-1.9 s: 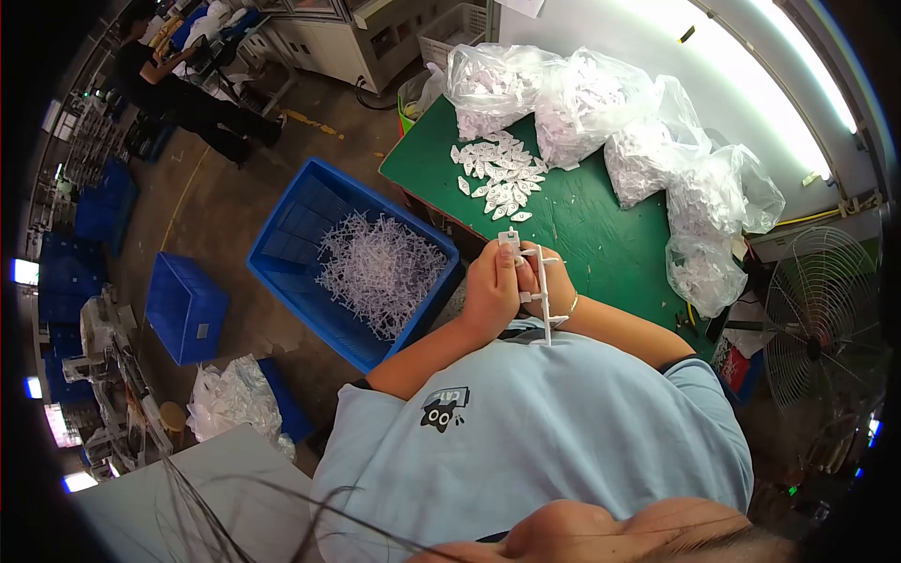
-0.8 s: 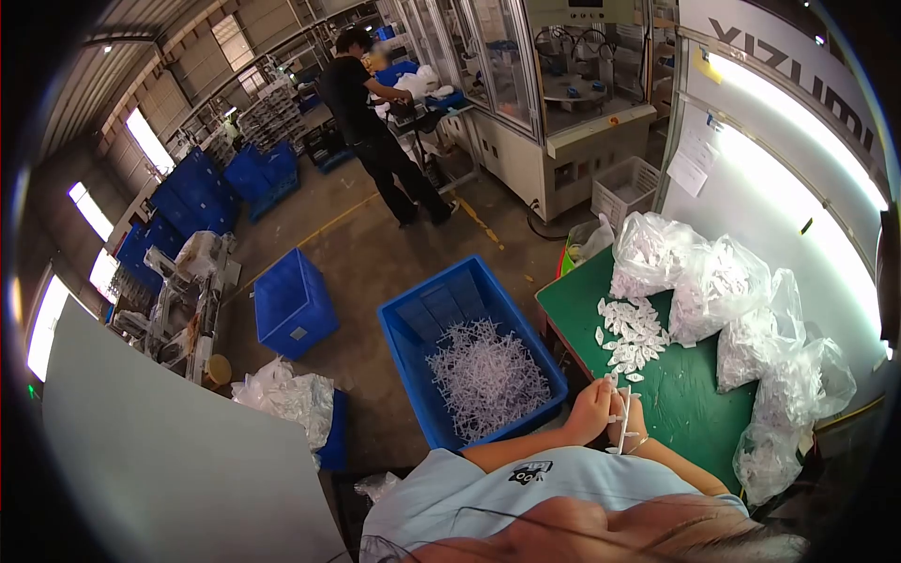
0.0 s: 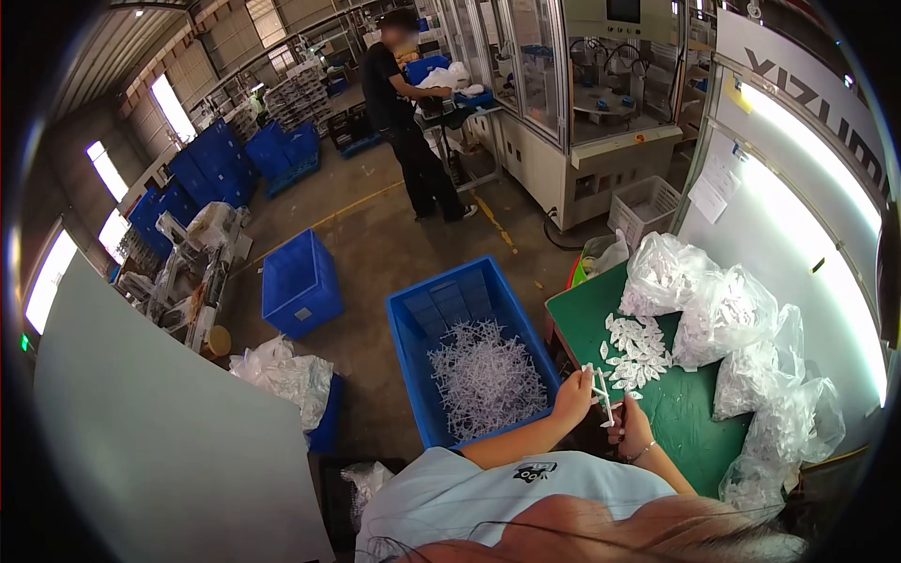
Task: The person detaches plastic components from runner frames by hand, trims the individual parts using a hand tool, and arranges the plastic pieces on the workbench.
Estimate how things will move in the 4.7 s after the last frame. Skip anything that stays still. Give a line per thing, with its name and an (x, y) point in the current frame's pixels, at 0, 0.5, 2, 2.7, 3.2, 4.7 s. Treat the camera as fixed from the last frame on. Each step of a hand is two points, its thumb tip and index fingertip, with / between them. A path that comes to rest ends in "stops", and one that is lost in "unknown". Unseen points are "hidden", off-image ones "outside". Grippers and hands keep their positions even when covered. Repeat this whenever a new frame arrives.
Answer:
white plastic runner frame: (605, 397) (613, 404) (603, 417) (585, 410) (509, 390) hidden
bunch of white rectangular parts: (587, 370) (598, 374) (594, 395) (575, 390) (496, 375) (448, 367)
left hand: (589, 370)/(591, 383) (599, 377)/(597, 386) (597, 396)/(599, 408) (578, 391)/(582, 402) (498, 377)/(509, 380) (448, 368)/(459, 374)
right hand: (622, 397)/(615, 412) (617, 400)/(614, 402) (594, 422)/(589, 426) (576, 417)/(573, 420) (503, 394)/(505, 408) (485, 357)/(490, 367)

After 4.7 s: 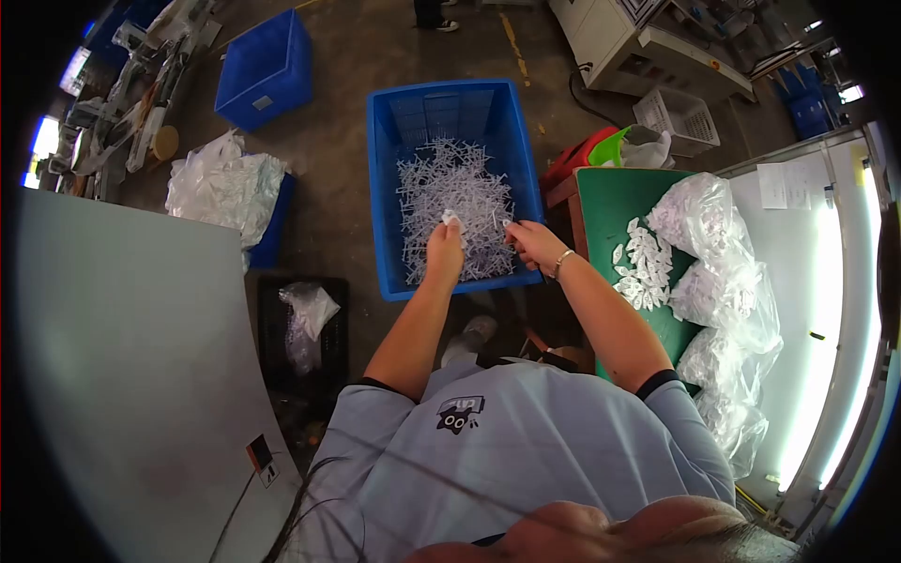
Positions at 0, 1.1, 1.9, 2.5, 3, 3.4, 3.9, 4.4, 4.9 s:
small clear bag of white parts: (735, 434) (735, 434) (735, 434) (704, 521) (695, 501) (671, 467) stops
black trimming knife: hidden hidden hidden hidden hidden hidden (633, 455) (634, 431) (634, 431)
bunch of white rectangular parts: (450, 218) (678, 423) hidden hidden hidden hidden hidden hidden hidden
bunch of small white plastic pieces: (508, 225) (663, 449) hidden hidden hidden hidden hidden hidden hidden
left hand: (451, 220)/(461, 231) (680, 424)/(672, 428) (662, 438)/(658, 426) (719, 471)/(718, 468) (723, 479)/(724, 476) (713, 525)/(718, 525) outside (448, 351)/(440, 346) (641, 364)/(637, 357)
right hand: (508, 224)/(510, 241) (663, 454)/(658, 456) (643, 497)/(634, 498) (699, 510)/(695, 509) (713, 514)/(710, 511) (665, 513)/(658, 513) (633, 458)/(635, 457) (575, 476)/(574, 475) (572, 493)/(570, 491)

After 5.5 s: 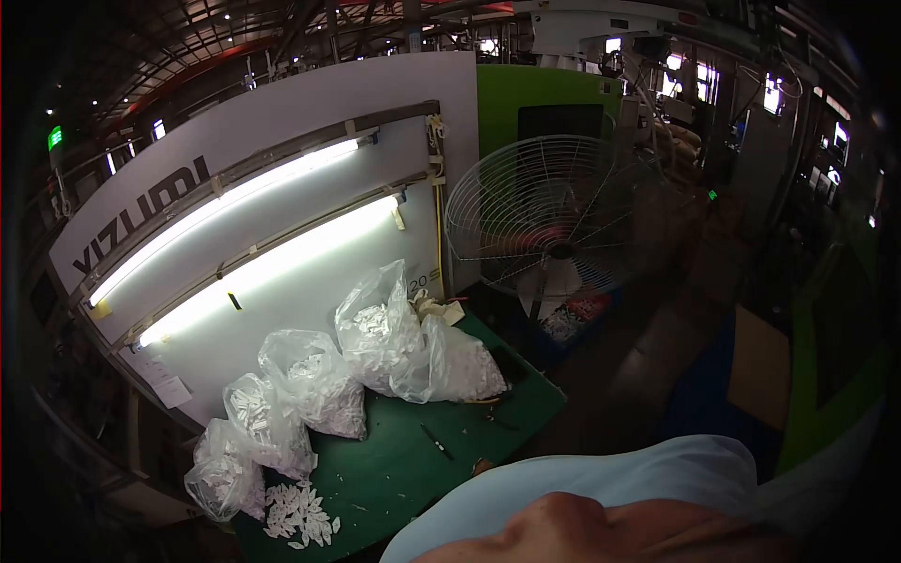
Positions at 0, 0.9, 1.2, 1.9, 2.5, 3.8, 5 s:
pile of white diamond-shaped parts: (298, 514) (298, 514) (298, 514) (298, 514) (298, 514) (298, 514) (327, 512)
round wooden stool: (439, 517) (439, 517) (453, 522) (462, 530) hidden hidden hidden
left hand: (412, 468)/(410, 466) (433, 534)/(433, 538) (435, 524)/(431, 524) (467, 556)/outside outside outside (314, 504)/(300, 498)
right hand: (563, 479)/(565, 476) (547, 500)/(552, 494) (473, 493)/(479, 487) (506, 517)/(510, 512) (551, 467)/(552, 462) (523, 473)/(524, 470) (324, 512)/(306, 495)

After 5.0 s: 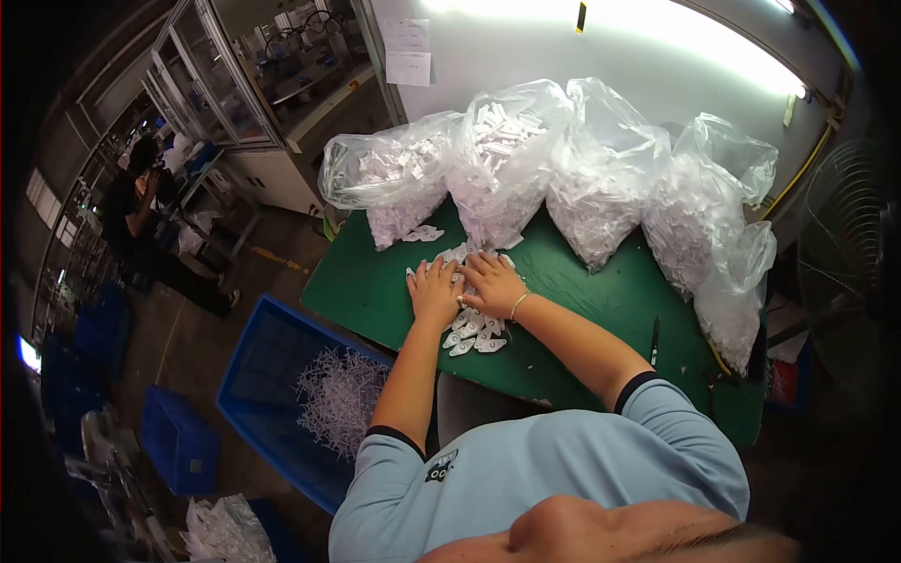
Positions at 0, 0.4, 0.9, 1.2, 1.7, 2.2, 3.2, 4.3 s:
black trimming knife: (655, 341) (655, 341) (655, 341) (655, 341) (655, 341) hidden hidden (665, 324)
pile of white diamond-shaped parts: (472, 303) (551, 331) (566, 315) (566, 315) (566, 315) (566, 315) (583, 334) (574, 319)
left hand: (462, 281)/(453, 262) (542, 296)/(530, 277) (542, 375)/(527, 326) (558, 378)/(544, 330) (536, 273)/(518, 246) (466, 250)/(446, 234) (564, 368)/(556, 324) (568, 378)/(568, 359)
right hand: (465, 300)/(466, 265) (543, 294)/(544, 278) (540, 248)/(533, 242) (554, 259)/(552, 255) (530, 201)/(528, 197) (544, 210)/(540, 194) (623, 331)/(630, 306) (668, 337)/(666, 329)

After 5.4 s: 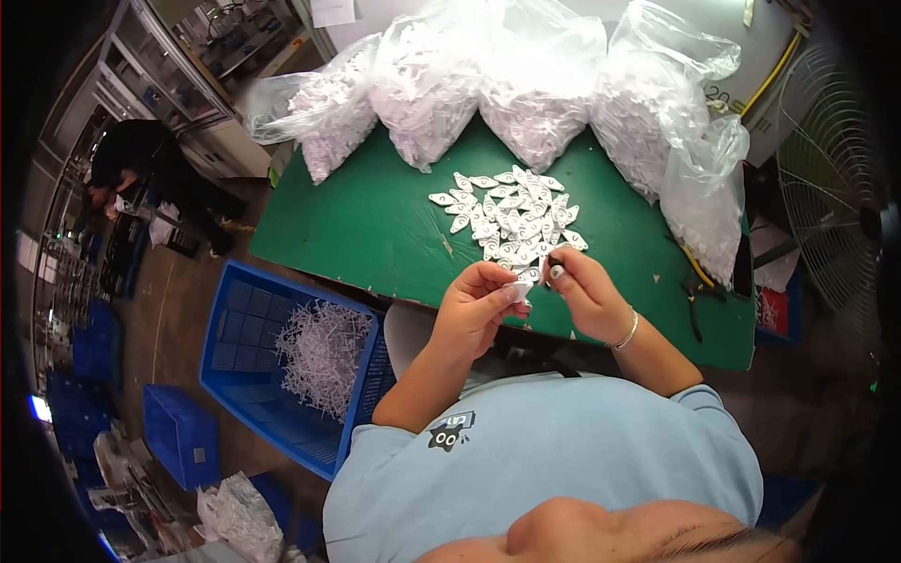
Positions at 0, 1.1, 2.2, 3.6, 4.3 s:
black trimming knife: (553, 265) (562, 280) hidden (580, 275) (554, 307)
white diamond-shaped part: (518, 290) (531, 304) (539, 323) hidden hidden
white diamond-shaped part: hidden hidden (505, 275) (501, 275) (528, 322)
left hand: (507, 288)/(510, 276) (519, 299)/(520, 289) (526, 318)/(529, 307) (498, 285)/(491, 289) (521, 325)/(516, 336)
right hand: (558, 275)/(548, 271) (549, 307)/(551, 295) (540, 330)/(546, 327) (559, 290)/(578, 287) (546, 327)/(556, 318)

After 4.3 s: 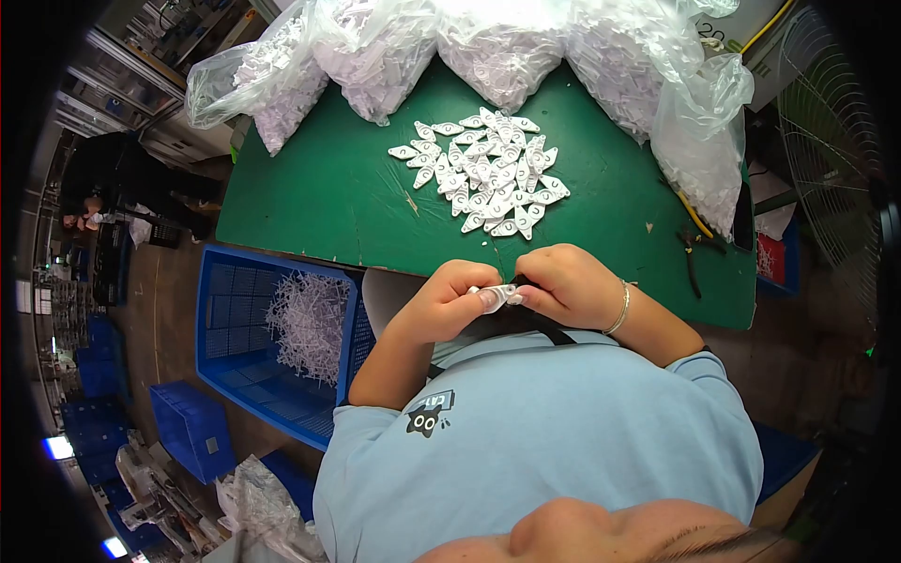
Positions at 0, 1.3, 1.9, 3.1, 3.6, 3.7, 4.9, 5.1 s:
black trimming knife: (522, 281) (547, 258) (544, 242) (536, 242) (531, 244) (530, 244) (559, 178) (571, 173)
white diamond-shaped part: (497, 296) (423, 246) hidden hidden hidden hidden (427, 249) (435, 253)
white diamond-shaped part: hidden hidden (478, 214) (501, 245) (498, 251) (497, 251) (430, 225) hidden
left hand: (490, 298)/(485, 310) (427, 235)/(433, 213) (475, 221)/(461, 222) (501, 244)/(509, 225) (498, 250)/(505, 232) (497, 250)/(505, 234) (418, 222)/(416, 208) (423, 214)/(425, 212)
right hand: (520, 298)/(532, 285) (535, 272)/(569, 266) (530, 263)/(559, 258) (524, 257)/(543, 250) (522, 257)/(543, 251) (521, 257)/(543, 254) (565, 190)/(567, 177) (569, 184)/(572, 173)

